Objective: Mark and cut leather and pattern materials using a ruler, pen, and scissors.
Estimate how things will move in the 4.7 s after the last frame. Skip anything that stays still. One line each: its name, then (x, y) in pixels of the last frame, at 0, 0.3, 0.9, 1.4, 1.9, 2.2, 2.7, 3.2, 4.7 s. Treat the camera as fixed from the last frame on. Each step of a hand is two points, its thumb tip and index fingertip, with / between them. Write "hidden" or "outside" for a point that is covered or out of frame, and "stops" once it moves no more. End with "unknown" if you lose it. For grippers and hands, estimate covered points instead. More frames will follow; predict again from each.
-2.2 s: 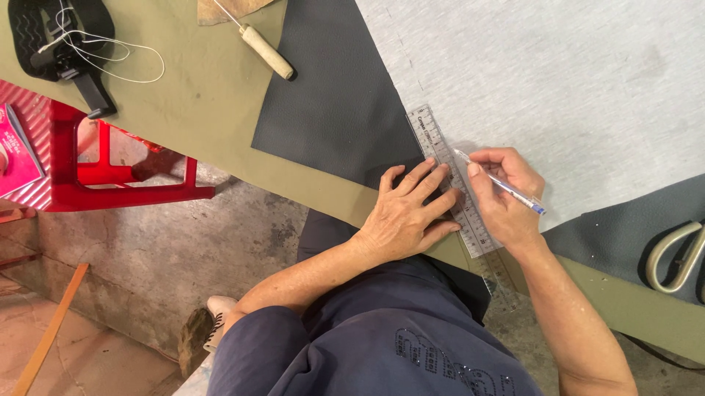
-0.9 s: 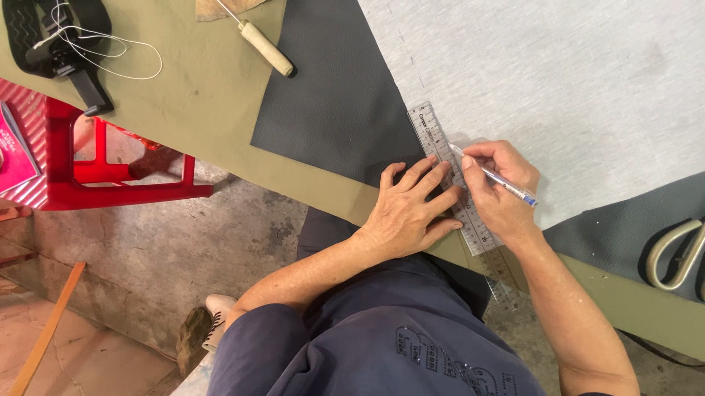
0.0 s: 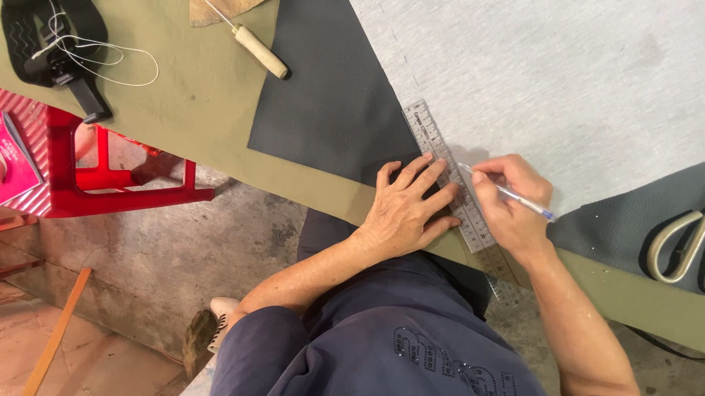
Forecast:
blue and clear ballpoint pen: (506, 191) (513, 205) (507, 198) (504, 200) (509, 199) (514, 203) (519, 203) (546, 231) (547, 249)
left hand: (462, 219)/(455, 189) (462, 220)/(455, 190) (462, 220)/(454, 190) (461, 219)/(455, 190) (461, 219)/(455, 190) (461, 220)/(455, 190) (462, 220)/(456, 190) (461, 222)/(464, 199) (457, 234)/(468, 213)
right hand: (479, 168)/(477, 171) (487, 181)/(483, 181) (481, 175)/(478, 176) (480, 174)/(476, 175) (483, 176)/(480, 180) (484, 179)/(480, 182) (489, 185)/(484, 190) (506, 214)/(507, 206) (511, 227)/(510, 224)

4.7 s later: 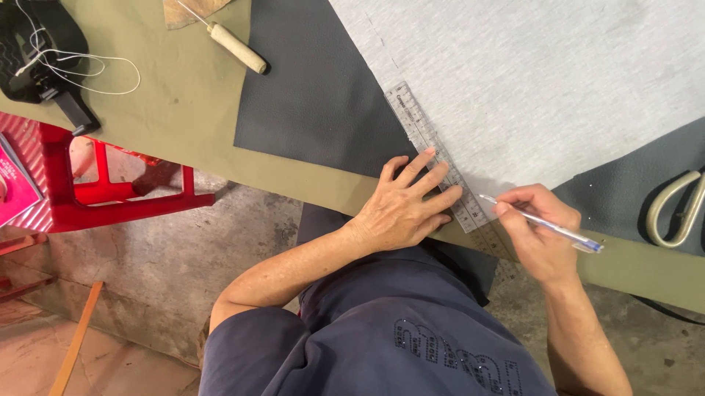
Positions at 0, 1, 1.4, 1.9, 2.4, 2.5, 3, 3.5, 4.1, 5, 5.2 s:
clear plastic ruler: (453, 183) (457, 185) (458, 185) (458, 185) (457, 185) (457, 185) (434, 200) (429, 206) (398, 188) (356, 150) (359, 151)
blue and clear ballpoint pen: (540, 221) (533, 230) (535, 243) (534, 241) (532, 236) (540, 242) (546, 275) (543, 278) (558, 245) stops
left hand: (448, 214)/(457, 192) (453, 216)/(467, 204) (456, 222)/(468, 205) (453, 227)/(469, 205) (452, 226)/(466, 205) (453, 227)/(466, 206) (442, 238)/(453, 207) (438, 232)/(448, 227) (400, 209)/(413, 211) (368, 143)/(335, 94) (377, 140)/(334, 81)
right hand: (502, 203)/(500, 200) (497, 207)/(497, 206) (503, 217)/(502, 217) (503, 218)/(501, 216) (497, 213)/(498, 212) (503, 220)/(504, 221) (521, 253)/(512, 243) (516, 261)/(510, 233) (521, 216)/(514, 202) stops

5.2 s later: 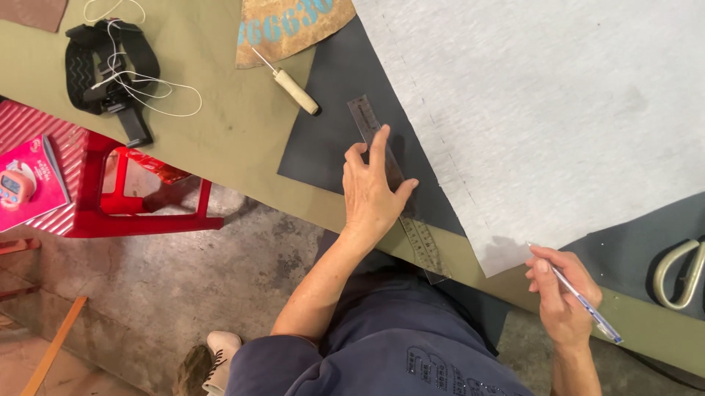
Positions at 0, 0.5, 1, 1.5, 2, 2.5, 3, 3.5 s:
clear plastic ruler: (398, 190) (417, 199) (454, 211) (464, 205) (465, 200) stops
blue and clear ballpoint pen: (575, 294) (549, 246) (605, 222) (589, 253) (564, 277) (556, 276) (551, 279) (554, 289)
left hand: (413, 183)/(385, 130) (410, 186)/(415, 172) (455, 209)/(456, 186) (471, 214)/(469, 191) (472, 213)/(464, 186) (472, 213)/(466, 186) stops
right hand: (543, 261)/(534, 250) (524, 218)/(514, 204) (576, 195)/(548, 181) (546, 232)/(543, 228) (522, 250)/(525, 249) (516, 249)/(519, 248) (512, 251)/(514, 250) (518, 260)/(517, 264)

